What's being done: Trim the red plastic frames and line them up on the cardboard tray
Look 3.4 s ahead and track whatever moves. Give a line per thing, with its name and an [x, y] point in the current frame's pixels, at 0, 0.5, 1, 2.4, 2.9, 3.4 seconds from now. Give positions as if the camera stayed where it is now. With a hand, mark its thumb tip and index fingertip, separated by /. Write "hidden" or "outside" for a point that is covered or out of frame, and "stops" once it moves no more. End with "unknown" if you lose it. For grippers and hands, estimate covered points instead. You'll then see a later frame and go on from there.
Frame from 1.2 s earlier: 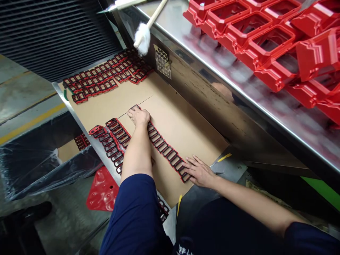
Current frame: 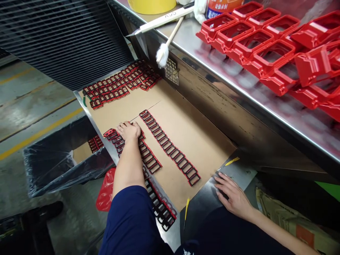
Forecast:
short row of red and black frames: [143, 150] [147, 146] [146, 148] [154, 144] hidden hidden
left hand: [134, 123]/[126, 122] [140, 117]/[136, 117] [137, 137]/[134, 131] [160, 153]/[155, 149] [251, 218]/[239, 205] outside
right hand: [219, 192]/[214, 187] [216, 193]/[212, 189] [225, 188]/[222, 180] [227, 188]/[222, 177] outside/[335, 235] unknown

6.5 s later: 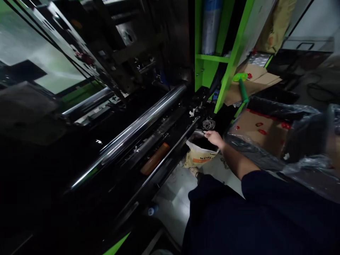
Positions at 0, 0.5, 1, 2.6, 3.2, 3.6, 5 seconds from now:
red and black plastic frame: hidden hidden hidden [83, 62] [77, 59] [142, 148] outside
right hand: [204, 135]/[206, 135] [197, 133]/[197, 134] [196, 124]/[197, 125] unknown

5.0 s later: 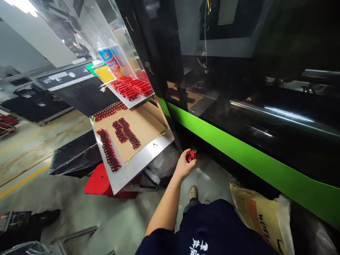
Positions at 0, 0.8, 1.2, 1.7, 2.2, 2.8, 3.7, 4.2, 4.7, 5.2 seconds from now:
red and black plastic frame: [191, 156] [145, 159] [134, 155] [113, 152] [115, 149] [122, 150] [122, 151] [119, 148] stops
small metal nippers with yellow tag: [155, 145] [155, 145] [156, 145] [136, 145] [121, 144] [124, 141] [117, 148] [124, 145] stops
left hand: [195, 161]/[191, 150] [148, 161]/[144, 154] [140, 160]/[140, 151] [115, 156]/[113, 149] [117, 154]/[113, 145] [127, 155]/[120, 141] [119, 150]/[125, 149] [122, 153]/[117, 142] stops

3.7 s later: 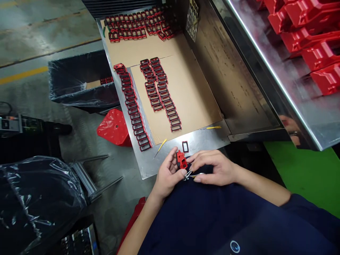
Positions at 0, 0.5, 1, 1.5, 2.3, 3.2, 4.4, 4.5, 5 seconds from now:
red and black plastic frame: [182, 160] [190, 171] [189, 169] [188, 169] [176, 171] [178, 174] [134, 105] [113, 79] [127, 59]
small metal nippers with yellow tag: [190, 174] [201, 170] [200, 170] [199, 171] [198, 166] [199, 166] [201, 140] stops
left hand: [186, 170]/[179, 148] [191, 177]/[188, 155] [190, 175]/[185, 153] [190, 175]/[185, 153] [185, 183]/[172, 160] [188, 186]/[169, 162] [141, 108]/[130, 98] [121, 76]/[116, 77] [133, 59]/[125, 63]
right hand: [196, 180]/[193, 171] [201, 179]/[202, 176] [200, 180]/[202, 177] [200, 181]/[201, 178] [201, 171]/[207, 168] [203, 175]/[203, 172] [200, 141]/[200, 137] stops

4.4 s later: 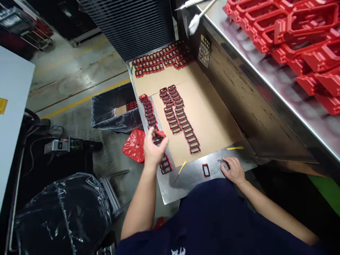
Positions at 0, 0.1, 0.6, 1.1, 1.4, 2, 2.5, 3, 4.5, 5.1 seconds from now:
red and black plastic frame: [159, 135] [142, 113] [151, 92] [154, 93] stops
red and black plastic frame: [206, 170] [206, 170] [206, 170] [206, 170] [206, 170] [200, 175] [211, 207] [214, 209] [204, 202] [197, 202]
small metal nippers with yellow tag: [223, 163] [223, 163] [222, 161] [223, 159] [225, 162] [230, 169] [227, 217] [227, 220] [217, 208] [218, 198]
left hand: [166, 138]/[155, 129] [148, 111]/[144, 111] [155, 91]/[149, 94] [154, 91]/[151, 92] [187, 148]/[189, 143] [206, 185]/[200, 163] [221, 226]/[210, 191] [223, 230]/[210, 192] [214, 224]/[199, 189] [205, 221]/[192, 188]
right hand: [222, 164]/[222, 160] [222, 163]/[222, 159] [221, 162]/[221, 158] [222, 161]/[221, 158] [223, 163]/[223, 158] [232, 170]/[229, 166] [228, 227]/[227, 222] [228, 229]/[230, 225] [222, 215]/[224, 214] [222, 207]/[222, 204]

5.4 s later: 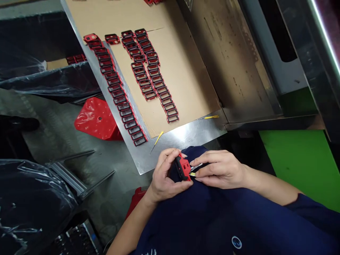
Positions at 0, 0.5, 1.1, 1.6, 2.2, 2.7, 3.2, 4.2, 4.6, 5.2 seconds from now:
red and black plastic frame: [183, 168] [185, 168] [184, 167] [183, 166] [166, 165] [180, 167] [181, 167] [181, 166] [179, 166] [160, 166]
small metal nippers with yellow tag: [196, 169] [197, 170] [197, 170] [194, 168] [192, 155] [193, 168] [194, 169] [192, 171] [190, 167] [190, 147]
left hand: [192, 182]/[180, 150] [194, 184]/[181, 150] [194, 182]/[182, 150] [192, 180]/[177, 151] [174, 179]/[159, 152] [188, 181]/[174, 150] [190, 179]/[176, 150] [191, 183]/[175, 151] [189, 180]/[171, 151] [166, 182]/[150, 153]
right hand: [199, 179]/[198, 177] [198, 179]/[198, 178] [200, 178]/[196, 177] [199, 172]/[196, 173] [196, 162]/[199, 159] [194, 178]/[193, 175] [194, 179]/[193, 178] [196, 178]/[192, 177] [196, 171]/[193, 172] [194, 153]/[196, 147]

